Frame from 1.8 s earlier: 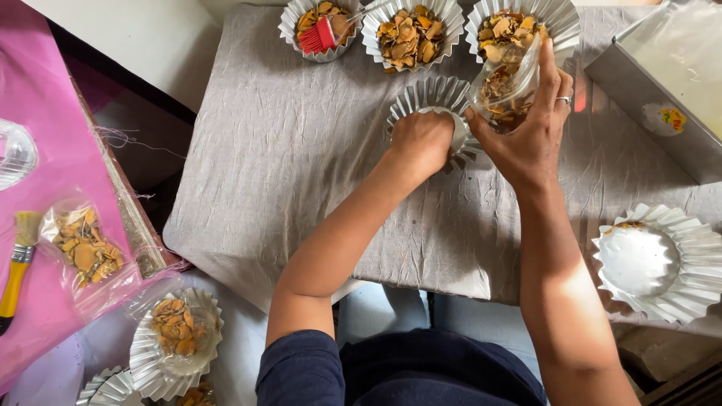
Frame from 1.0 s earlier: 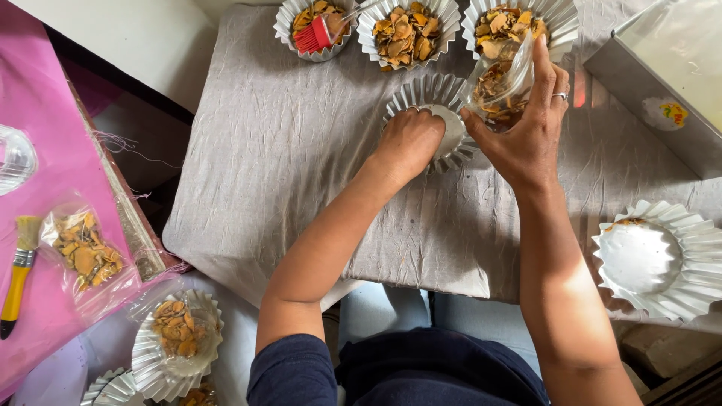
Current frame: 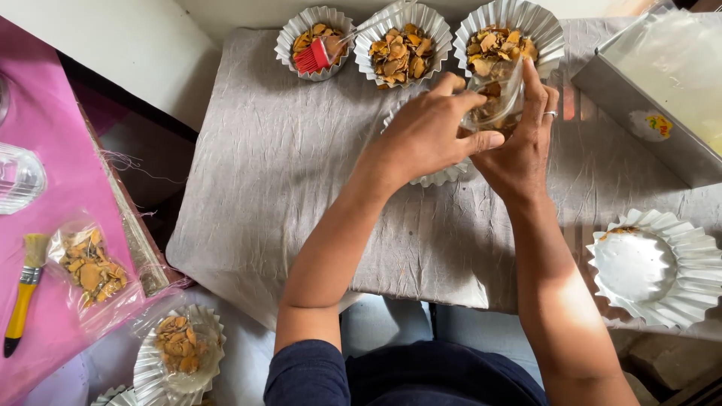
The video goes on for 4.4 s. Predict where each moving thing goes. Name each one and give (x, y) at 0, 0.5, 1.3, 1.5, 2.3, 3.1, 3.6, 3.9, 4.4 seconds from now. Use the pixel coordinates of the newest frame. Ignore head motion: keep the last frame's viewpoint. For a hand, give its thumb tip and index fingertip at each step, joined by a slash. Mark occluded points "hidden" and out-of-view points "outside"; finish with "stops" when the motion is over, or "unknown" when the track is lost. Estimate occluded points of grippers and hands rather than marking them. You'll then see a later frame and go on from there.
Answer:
clear plastic bag of dried slices: (496, 99) (485, 122) (501, 84) (493, 70) (496, 66) (502, 75) (501, 144) (493, 154) (488, 178)
left hand: (496, 146)/(483, 111) (474, 124)/(479, 110) (478, 95)/(447, 119) (470, 84)/(466, 98) (470, 82)/(475, 42) (479, 110)/(485, 81) (476, 160)/(480, 157) (482, 142)/(492, 108) (478, 158)/(453, 154)
right hand: (462, 123)/(530, 63) (522, 102)/(520, 81) (582, 89)/(594, 73) (548, 93)/(540, 92) (541, 102)/(545, 110) (543, 102)/(542, 109) (539, 126)/(539, 81) (512, 126)/(510, 120) (495, 142)/(492, 137)

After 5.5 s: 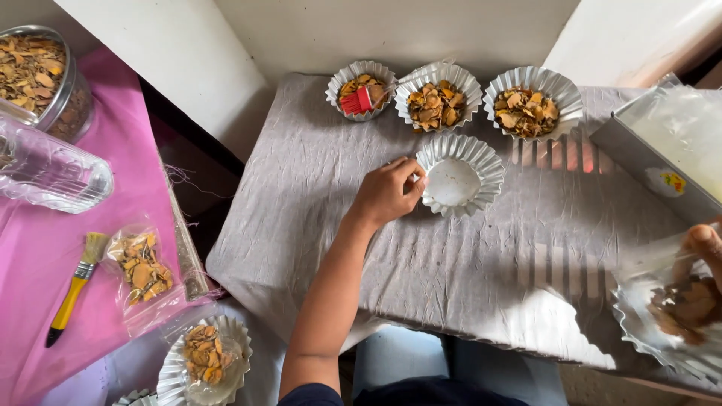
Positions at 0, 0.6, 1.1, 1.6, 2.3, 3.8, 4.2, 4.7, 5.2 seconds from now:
clear plastic bag of dried slices: (677, 291) (655, 289) stops
large fluted metal tin: (458, 175) (462, 171) (468, 163) (468, 163) (510, 177) (515, 171) (520, 174) stops
small fluted metal tin of dried slices: (362, 90) (362, 90) (362, 90) (360, 88) (351, 158) (435, 167) stops
red silicone brush with clear handle: (393, 86) (393, 86) (393, 86) (393, 86) (386, 139) (421, 102) (353, 123) (352, 147) (381, 166)
left hand: (425, 182)/(423, 180) (416, 196)/(431, 190) (402, 165)/(403, 157) (359, 119)/(355, 116) (355, 202)/(364, 190) (423, 115)/(422, 120) (394, 138)/(369, 129) (396, 142)/(376, 125) (432, 165)/(426, 147)

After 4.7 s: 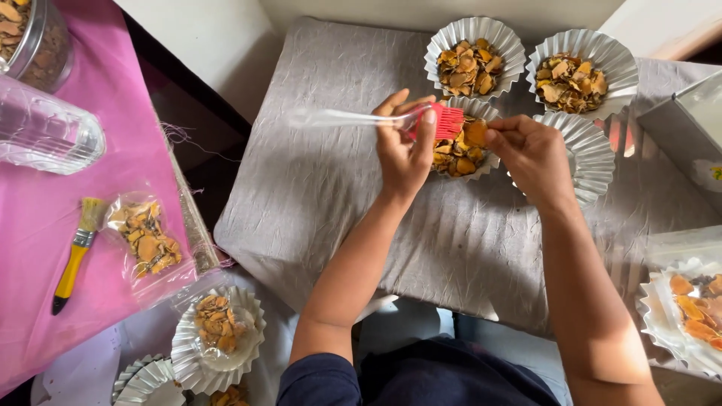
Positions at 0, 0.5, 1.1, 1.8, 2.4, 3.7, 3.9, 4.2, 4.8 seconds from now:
red silicone brush with clear handle: (381, 120) (412, 143) (396, 122) (411, 138) (406, 130) (406, 144) (405, 134) (401, 129) (393, 129)
dried orange slice: (476, 133) (489, 138) (507, 154) (528, 171) stops
left hand: (432, 116)/(409, 93) (468, 144)/(464, 124) (439, 113)/(431, 90) (457, 129)/(454, 108) (448, 120)/(442, 99) (449, 130)/(443, 107) (449, 125)/(441, 104) (444, 121)/(438, 99) (447, 125)/(444, 106)
right hand: (484, 133)/(489, 123) (489, 148)/(493, 137) (463, 132)/(450, 128) (506, 125)/(507, 118) (483, 149)/(486, 134) (515, 130)/(519, 122) (535, 149)/(546, 132) (466, 158)/(486, 160) (479, 136)/(482, 125)

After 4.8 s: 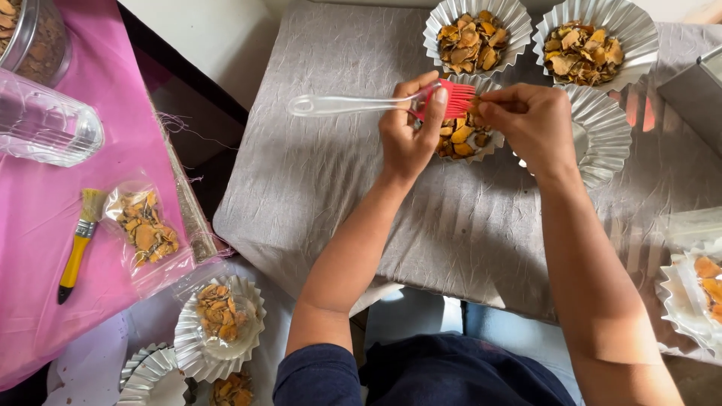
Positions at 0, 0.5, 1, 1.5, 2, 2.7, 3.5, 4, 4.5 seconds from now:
red silicone brush with clear handle: (384, 104) (386, 102) (392, 96) (424, 110) (387, 103) (393, 94) (422, 104) (382, 95) (390, 95)
left hand: (441, 98)/(439, 79) (437, 96)/(429, 74) (441, 94)/(435, 73) (464, 100)/(462, 83) (435, 87)/(425, 66) (438, 87)/(431, 64) (465, 100)/(465, 82) (431, 83)/(420, 64) (441, 85)/(433, 67)
right hand: (478, 111)/(481, 99) (552, 116)/(565, 106) (469, 137)/(460, 126) (480, 110)/(485, 95) (554, 132)/(569, 118) (467, 113)/(467, 104) (518, 94)/(519, 87) (468, 119)/(470, 118) (461, 120)/(464, 114)

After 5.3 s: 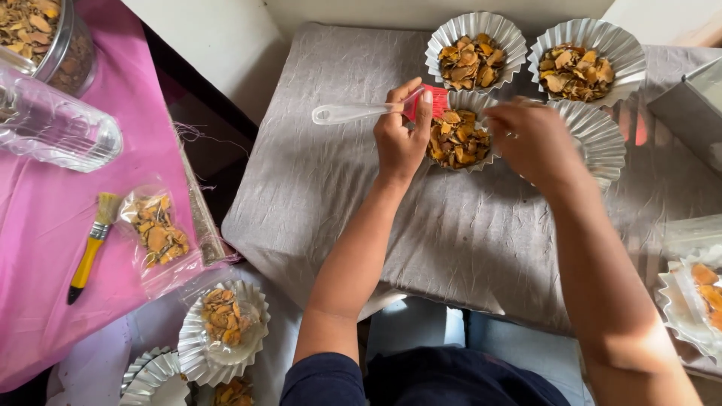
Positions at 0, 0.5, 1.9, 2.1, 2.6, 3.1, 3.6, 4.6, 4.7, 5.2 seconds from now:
large fluted metal tin: (573, 148) (573, 148) (573, 148) (573, 148) (573, 148) (573, 148) (573, 148) (591, 138) (600, 136) (602, 144)
red silicone brush with clear handle: (382, 108) (386, 118) (389, 113) (399, 115) (387, 108) (396, 122) (404, 137) (404, 101) (405, 99) (384, 110)
left hand: (427, 96)/(418, 81) (437, 107)/(431, 89) (442, 102)/(435, 86) (442, 102)/(437, 85) (432, 100)/(426, 82) (442, 101)/(434, 81) (455, 117)/(449, 95) (441, 101)/(438, 87) (444, 103)/(441, 88) (432, 96)/(425, 80)
right hand: (493, 124)/(486, 117) (468, 116)/(469, 112) (471, 115)/(471, 109) (480, 109)/(479, 108) (538, 143)/(546, 133) (472, 154)/(473, 149) (476, 111)/(479, 101) (529, 176)/(541, 141) (529, 176)/(554, 132) (460, 147)/(462, 133)

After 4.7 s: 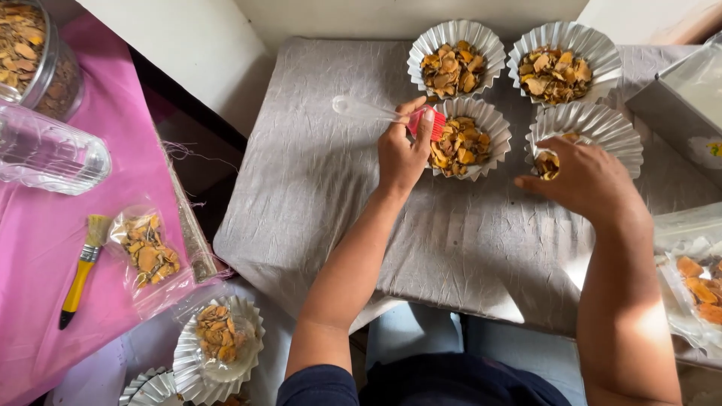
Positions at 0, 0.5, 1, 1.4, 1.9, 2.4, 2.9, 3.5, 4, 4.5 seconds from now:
red silicone brush with clear handle: (390, 115) (370, 126) (371, 125) (381, 133) (383, 155) (382, 140) (377, 128) (373, 129) (372, 124) (392, 123)
left hand: (429, 117)/(425, 102) (416, 112)/(409, 96) (418, 113)/(413, 98) (427, 120)/(422, 102) (426, 123)/(416, 102) (429, 119)/(423, 100) (425, 118)/(421, 102) (420, 118)/(416, 101) (418, 111)/(413, 97) (438, 117)/(434, 104)
right hand: (518, 186)/(540, 141) (449, 158)/(450, 144) (456, 140)/(459, 132) (488, 119)/(492, 108) (476, 138)/(474, 126) (448, 140)/(451, 136) (482, 135)/(482, 135) (502, 146)/(507, 149) (445, 150)/(448, 140) (527, 114)/(532, 112)

